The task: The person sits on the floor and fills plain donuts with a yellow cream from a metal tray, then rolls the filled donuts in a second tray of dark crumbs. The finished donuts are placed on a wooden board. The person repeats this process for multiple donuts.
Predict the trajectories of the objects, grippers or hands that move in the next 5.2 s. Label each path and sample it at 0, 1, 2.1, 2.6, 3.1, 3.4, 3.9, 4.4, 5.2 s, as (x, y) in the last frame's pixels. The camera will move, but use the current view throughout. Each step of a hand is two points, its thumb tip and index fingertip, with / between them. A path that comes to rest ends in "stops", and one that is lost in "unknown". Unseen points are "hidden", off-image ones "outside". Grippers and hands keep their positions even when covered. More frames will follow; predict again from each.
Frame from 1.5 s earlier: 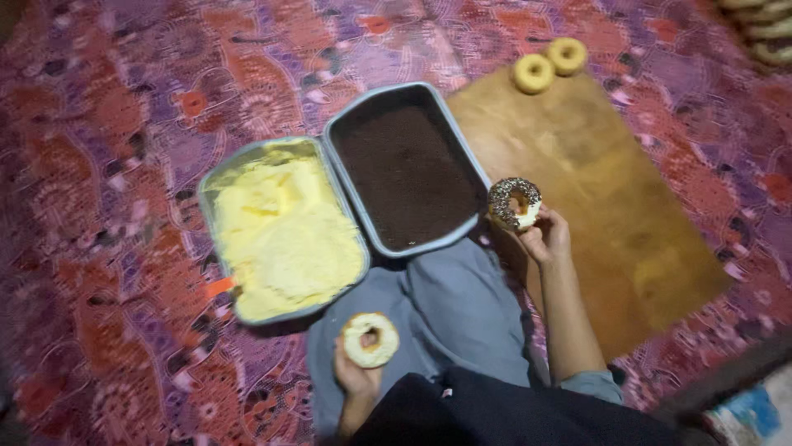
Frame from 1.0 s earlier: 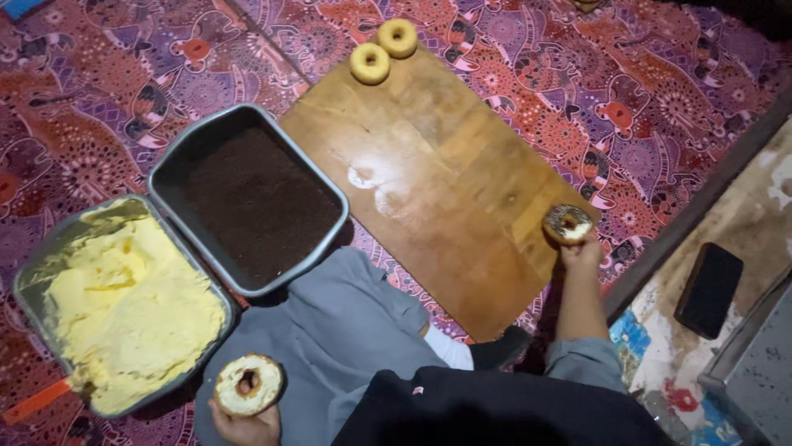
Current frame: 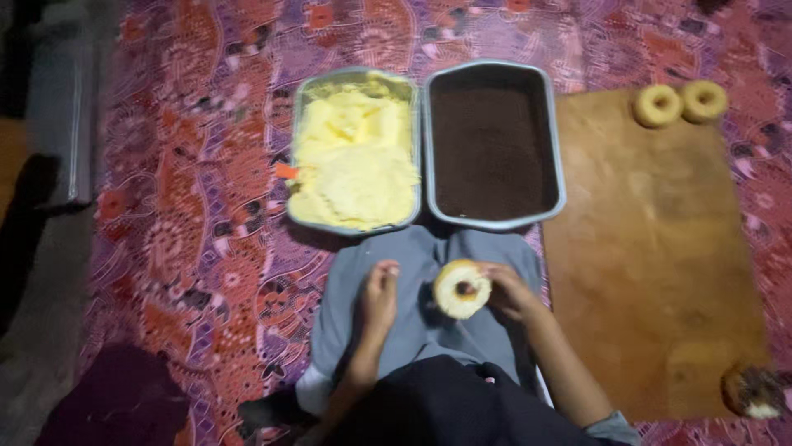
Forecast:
cream-topped donut: (462, 289) (448, 251) (460, 166) (614, 240) (763, 342) (771, 351) (773, 362) (734, 357) (734, 357)
ring donut: (658, 105) (658, 105) (658, 105) (658, 105) (658, 105) (658, 105) (658, 105) (658, 105) (658, 149)
ring donut: (703, 102) (703, 102) (703, 102) (703, 102) (703, 102) (703, 102) (703, 102) (703, 102) (708, 146)
left hand: (390, 269)/(392, 265) (370, 262)/(348, 243) (405, 278)/(376, 249) (404, 274)/(377, 244) (397, 269)/(376, 240) (395, 273)/(374, 244) (399, 279)/(377, 251) (397, 281)/(372, 254) (417, 288)/(387, 269)
right hand: (483, 269)/(461, 268) (485, 254)/(467, 234) (460, 175)/(464, 161) (636, 255)/(619, 241) (775, 354)/(783, 351) (751, 362)/outside (743, 384)/outside (628, 204)/(654, 171) (646, 162)/(683, 155)

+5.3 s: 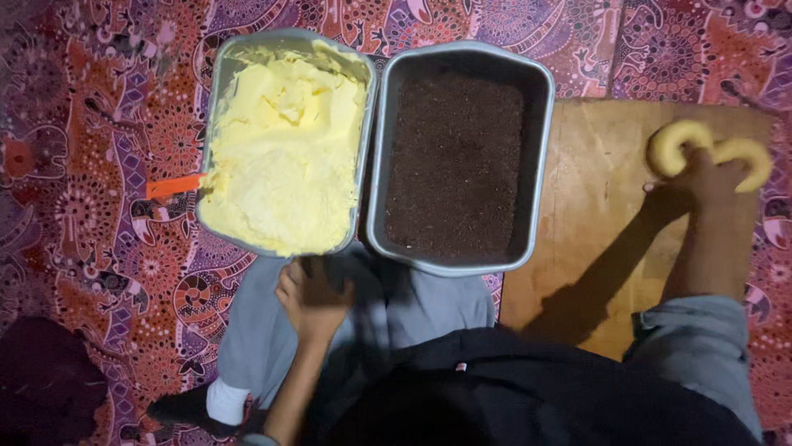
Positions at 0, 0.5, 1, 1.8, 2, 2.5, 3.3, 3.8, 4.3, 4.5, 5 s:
ring donut: (679, 147) (548, 254) (278, 282) (215, 266) (211, 268) (206, 285) (228, 270) (260, 253) (314, 278) (317, 274) (315, 258)
ring donut: (742, 162) (533, 285) (298, 315) (164, 215) (139, 262) (123, 305) (202, 303) (229, 261) (390, 144) (391, 154) (591, 357)
left hand: (348, 280)/(316, 257) (348, 283)/(328, 264) (282, 280)/(288, 258) (192, 269)/(213, 251) (182, 262)/(208, 244) (187, 265)/(207, 242) (206, 269)/(226, 234) (227, 241)/(263, 218) (290, 261)/(320, 248) (294, 258)/(322, 251) (285, 241)/(317, 235)
right hand: (671, 144)/(715, 150) (521, 270)/(546, 256) (334, 310)/(325, 263) (227, 231)/(207, 205) (203, 275)/(190, 257) (202, 302)/(185, 286) (256, 284)/(271, 262) (278, 260)/(281, 223) (407, 142)/(422, 117) (413, 165)/(422, 142) (621, 365)/(620, 348)

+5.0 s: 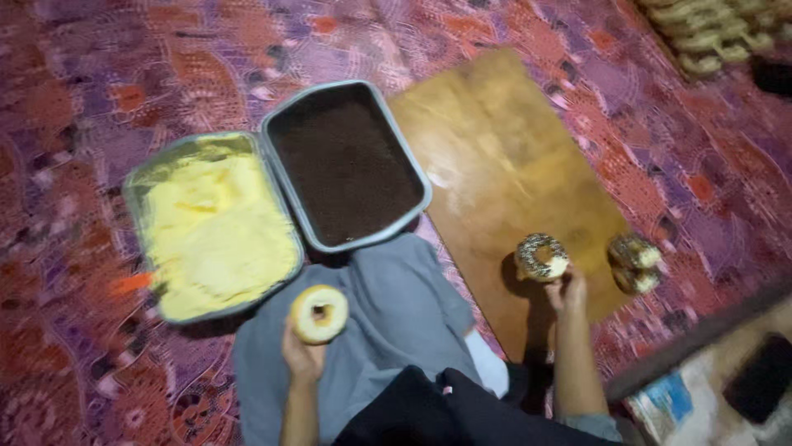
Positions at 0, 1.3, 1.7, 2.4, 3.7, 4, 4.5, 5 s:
ring donut: (319, 313) (371, 171) (371, 193) (597, 278) hidden hidden hidden hidden
ring donut: (542, 256) (591, 311) (591, 311) (591, 311) hidden hidden hidden hidden
left hand: (287, 317)/(310, 300) (286, 333)/(306, 316) (289, 335)/(309, 317) (283, 321)/(304, 303) outside outside outside unknown
right hand: (566, 257)/(558, 248) (375, 187)/(376, 174) (383, 196)/(376, 186) (620, 277)/(626, 276) (298, 313)/(281, 286) outside outside outside

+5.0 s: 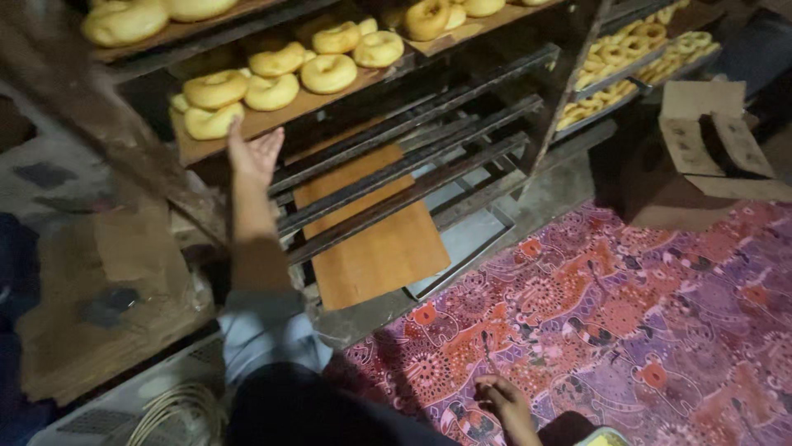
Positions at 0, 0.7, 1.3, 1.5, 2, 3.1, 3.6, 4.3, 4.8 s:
wooden board of plain donuts: (285, 84) (296, 89) (304, 135) (332, 171) (347, 227) outside outside (495, 407) (486, 406)
left hand: (234, 117)/(263, 132) (262, 142)/(261, 133) (291, 244)/(288, 231) (324, 309)/(314, 284) (265, 366)/(271, 343) outside (368, 415)/(375, 419) (382, 355)/(377, 349) (390, 419)/(398, 419)
right hand: (488, 384)/(479, 379) (573, 385)/(564, 374) (535, 334)/(523, 333) (557, 279)/(529, 262) (534, 339)/(511, 305) outside outside outside outside

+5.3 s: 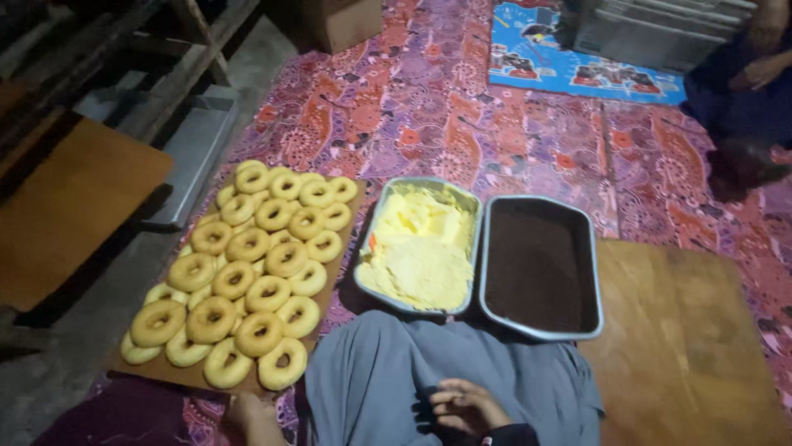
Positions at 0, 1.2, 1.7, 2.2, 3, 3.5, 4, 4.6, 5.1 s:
wooden board of plain donuts: (245, 275) (284, 266) stops
golden ring donut: (259, 333) (277, 346) (368, 333) (397, 293) (395, 294) (486, 292) (517, 326) (493, 324) (561, 302)
golden ring donut: (212, 318) (212, 318) (361, 312) (372, 322) (381, 322) (442, 320) (489, 319) (470, 321) (500, 391)
left hand: (234, 375)/(252, 365) (273, 335)/(243, 345) (354, 338)/(335, 326) (352, 316)/(375, 310) (364, 320)/(383, 308) (410, 304)/(434, 296) (458, 308)/(477, 298) (441, 309)/(465, 305) (475, 365)/(497, 374)
right hand: (458, 399)/(441, 384) (483, 409)/(477, 400) (406, 353)/(407, 325) (404, 321)/(405, 299) (406, 322)/(398, 306) (472, 321)/(470, 300) (504, 343)/(513, 316) (492, 359)/(494, 325) (554, 310)/(559, 296)

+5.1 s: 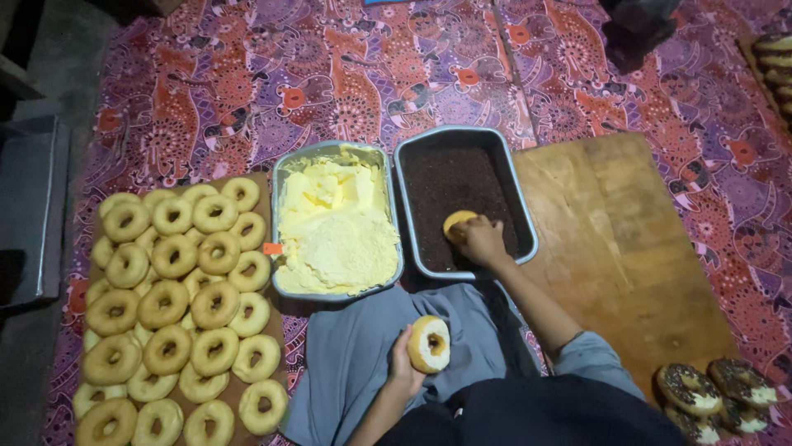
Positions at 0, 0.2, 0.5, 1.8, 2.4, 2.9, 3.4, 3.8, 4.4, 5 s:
golden ring donut: (462, 227) (475, 226) (572, 317) (644, 420) (644, 420) (644, 420) (644, 420) (644, 420) hidden hidden
golden ring donut: (429, 344) (417, 342) (402, 331) (480, 217) (529, 266) (635, 377) (642, 387) (642, 387) (642, 387) hidden
pale ring donut: (264, 406) (264, 406) (264, 406) (264, 406) (264, 406) (264, 406) (262, 382) (263, 362) (315, 358) (351, 242)
pale ring donut: (256, 358) (256, 358) (256, 358) (256, 358) (256, 358) (256, 358) (256, 358) (256, 358) (304, 340) (297, 327)
left hand: (405, 325)/(428, 321) (389, 325)/(422, 323) (374, 320)/(408, 311) (412, 311)/(427, 317) (438, 315)/(422, 304) (408, 314)/(416, 304) (271, 366)/(256, 384) (259, 362)/(238, 384) (304, 368)/(288, 365) (268, 335)/(284, 316)
right hand: (461, 234)/(462, 218) (483, 237)/(478, 223) (593, 324)/(583, 307) (475, 225)/(479, 213) (556, 272)/(548, 262) (664, 383)/(671, 382) (604, 362)/(630, 354) (525, 298)/(537, 283) (380, 346)/(381, 312) (342, 267)/(337, 253)

